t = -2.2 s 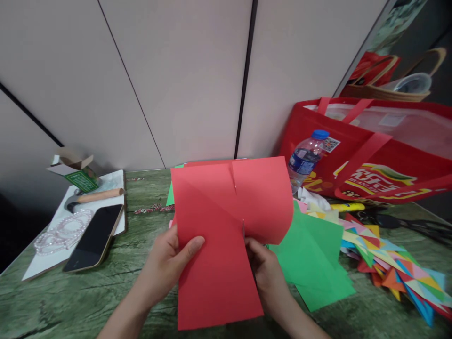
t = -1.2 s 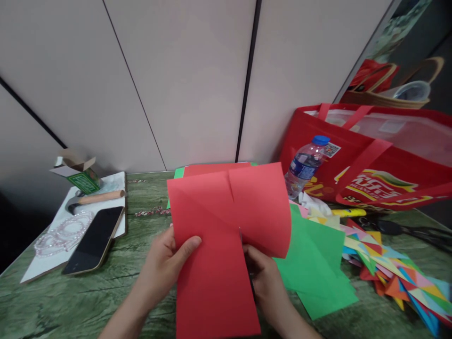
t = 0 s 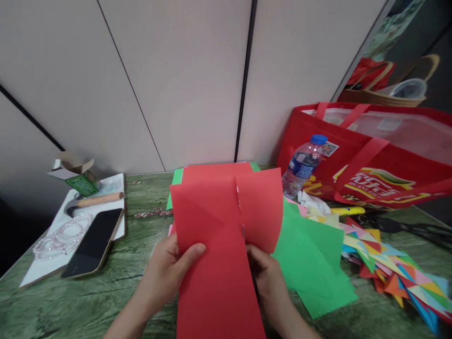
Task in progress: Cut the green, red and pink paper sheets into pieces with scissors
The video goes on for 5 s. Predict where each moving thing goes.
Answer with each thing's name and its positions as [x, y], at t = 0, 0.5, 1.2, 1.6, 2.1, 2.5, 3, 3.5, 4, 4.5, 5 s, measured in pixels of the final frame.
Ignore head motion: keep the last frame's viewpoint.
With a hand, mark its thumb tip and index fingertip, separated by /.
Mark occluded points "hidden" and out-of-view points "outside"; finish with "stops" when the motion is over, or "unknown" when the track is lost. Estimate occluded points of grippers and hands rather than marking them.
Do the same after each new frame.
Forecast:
black-handled scissors: [246, 241] [249, 240] [248, 240] [250, 246] [251, 262] [246, 257] [265, 251] [290, 207] [274, 208] [315, 216] [241, 229]
red paper sheet: [222, 243] [226, 244] [224, 245] [223, 249] [217, 252] [211, 254] [194, 234] [263, 203] [258, 209] [304, 247] [304, 247]
left hand: [204, 244]/[207, 244] [209, 247]/[212, 249] [209, 247]/[212, 250] [209, 246]/[211, 249] [208, 246]/[210, 249] [205, 245]/[206, 241] [187, 225]/[189, 223] [194, 254]/[198, 222] [196, 265]/[204, 237] [202, 267]/[198, 217] [200, 267]/[201, 217]
right hand: [227, 265]/[230, 258] [232, 263]/[233, 251] [231, 263]/[233, 257] [232, 265]/[234, 258] [229, 266]/[234, 258] [226, 264]/[231, 258] [242, 251]/[246, 243] [272, 212]/[276, 207] [274, 213]/[276, 201] [305, 217]/[310, 205] [227, 225]/[234, 220]

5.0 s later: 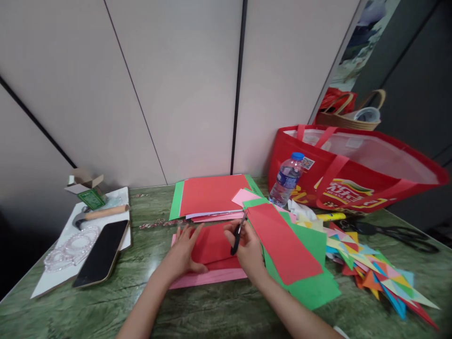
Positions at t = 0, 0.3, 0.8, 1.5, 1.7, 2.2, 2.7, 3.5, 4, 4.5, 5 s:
black-handled scissors: [238, 233] [259, 227] [247, 232] [255, 225] [264, 219] [254, 230] [263, 228] [229, 264] stops
red paper sheet: [213, 243] [214, 240] [213, 240] [219, 234] [220, 230] [210, 207] [212, 204] [207, 198] [214, 198] stops
left hand: [203, 272]/[203, 225] [199, 265]/[199, 222] [198, 234]/[200, 218] [198, 236]/[201, 232] [195, 233]/[198, 230] [194, 228]/[193, 227] [199, 235]/[200, 232] [198, 229]/[198, 229] [201, 232]/[202, 231] [197, 234]/[197, 238] [199, 236]/[200, 239]
right hand: [226, 230]/[232, 226] [248, 223]/[253, 217] [234, 230]/[238, 221] [243, 226]/[251, 217] [250, 221]/[258, 212] [243, 230]/[247, 223] [249, 229]/[256, 222] [216, 279]/[220, 266] [220, 273]/[221, 258] [217, 280]/[218, 260] [219, 280]/[219, 263]

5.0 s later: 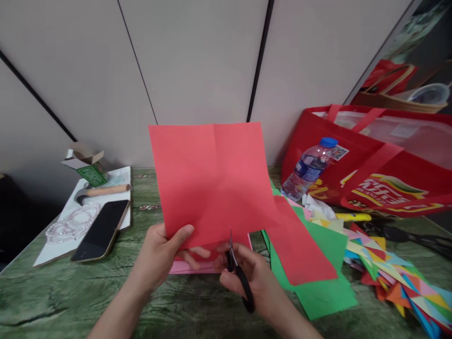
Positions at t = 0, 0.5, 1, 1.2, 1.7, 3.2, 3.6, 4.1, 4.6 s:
red paper sheet: [215, 185] [217, 184] [218, 182] [217, 179] [221, 183] [228, 188] [227, 189] [227, 190] [221, 202]
left hand: [197, 227]/[199, 230] [198, 227]/[198, 230] [197, 229]/[197, 234] [197, 229]/[199, 234] [199, 230]/[200, 237] [205, 235]/[206, 248] [205, 236]/[205, 246] [205, 238]/[207, 248] [191, 230]/[193, 213]
right hand: [218, 278]/[219, 257] [219, 277]/[220, 257] [217, 279]/[220, 259] [217, 279]/[220, 261] [217, 276]/[221, 262] [217, 271]/[229, 267] [219, 269]/[232, 270] [219, 266]/[230, 268] [217, 271]/[229, 275]

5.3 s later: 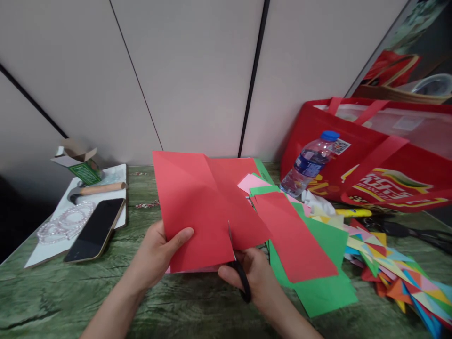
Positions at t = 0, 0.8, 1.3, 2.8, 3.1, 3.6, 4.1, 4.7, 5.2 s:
black-handled scissors: [235, 259] [236, 261] [237, 260] hidden [276, 225] [302, 222] [243, 264] [245, 258] [247, 259]
red paper sheet: [210, 209] [209, 207] [210, 207] [223, 229] [217, 227] [209, 215] [214, 210] [221, 213] [221, 217]
left hand: [193, 228]/[195, 220] [190, 231]/[193, 226] [191, 231]/[193, 226] [192, 225]/[196, 223] [181, 216]/[182, 208] [185, 219]/[186, 214] [188, 220]/[186, 212] [196, 226]/[195, 221] [195, 228]/[195, 221]
right hand: [217, 272]/[214, 248] [217, 272]/[218, 260] [214, 268]/[221, 266] unknown

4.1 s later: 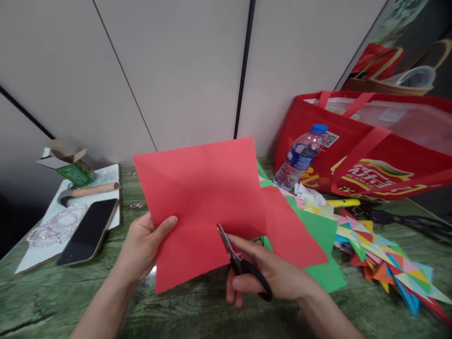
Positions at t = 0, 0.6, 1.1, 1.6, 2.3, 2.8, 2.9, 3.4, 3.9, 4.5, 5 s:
black-handled scissors: [235, 258] [237, 252] [239, 252] [238, 250] [235, 243] [234, 240] [234, 240] [233, 239] [237, 237] stops
red paper sheet: [206, 207] [214, 209] [214, 213] [214, 211] [214, 212] [214, 213] [214, 214] [215, 215] [219, 223] stops
left hand: [180, 218]/[179, 210] [188, 223]/[187, 219] [187, 225]/[188, 218] [188, 228]/[188, 224] [186, 228]/[187, 224] [185, 229]/[187, 225] [185, 229]/[188, 224] [186, 228]/[188, 224] [194, 233]/[197, 235] [194, 234]/[197, 234] [193, 233]/[195, 230]
right hand: [235, 289]/[216, 234] [219, 280]/[212, 242] [223, 285]/[219, 251] [220, 281]/[216, 247] [218, 269]/[215, 251] [220, 256]/[215, 251] [220, 257]/[215, 253] [229, 239]/[224, 254] [215, 267]/[216, 245] [213, 268]/[216, 246] [220, 253]/[220, 251]

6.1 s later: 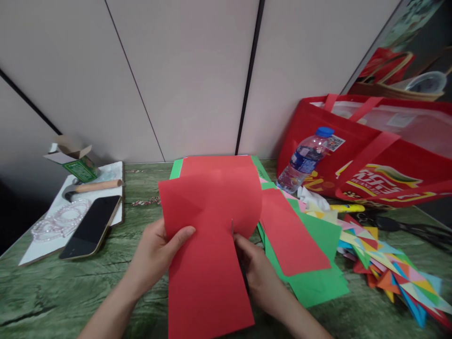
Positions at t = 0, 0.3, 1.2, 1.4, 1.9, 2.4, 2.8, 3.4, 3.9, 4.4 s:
left hand: [193, 226]/[193, 222] [193, 227]/[193, 223] [193, 228]/[194, 225] [192, 229]/[193, 226] [193, 228]/[194, 227] [193, 229]/[194, 227] [193, 229]/[194, 227] [197, 233]/[199, 233] stops
right hand: [216, 269]/[214, 246] [217, 267]/[218, 248] [218, 269]/[220, 250] [219, 269]/[221, 251] [217, 270]/[221, 254] [216, 268]/[222, 256] [216, 266]/[221, 258] [218, 263]/[223, 252] stops

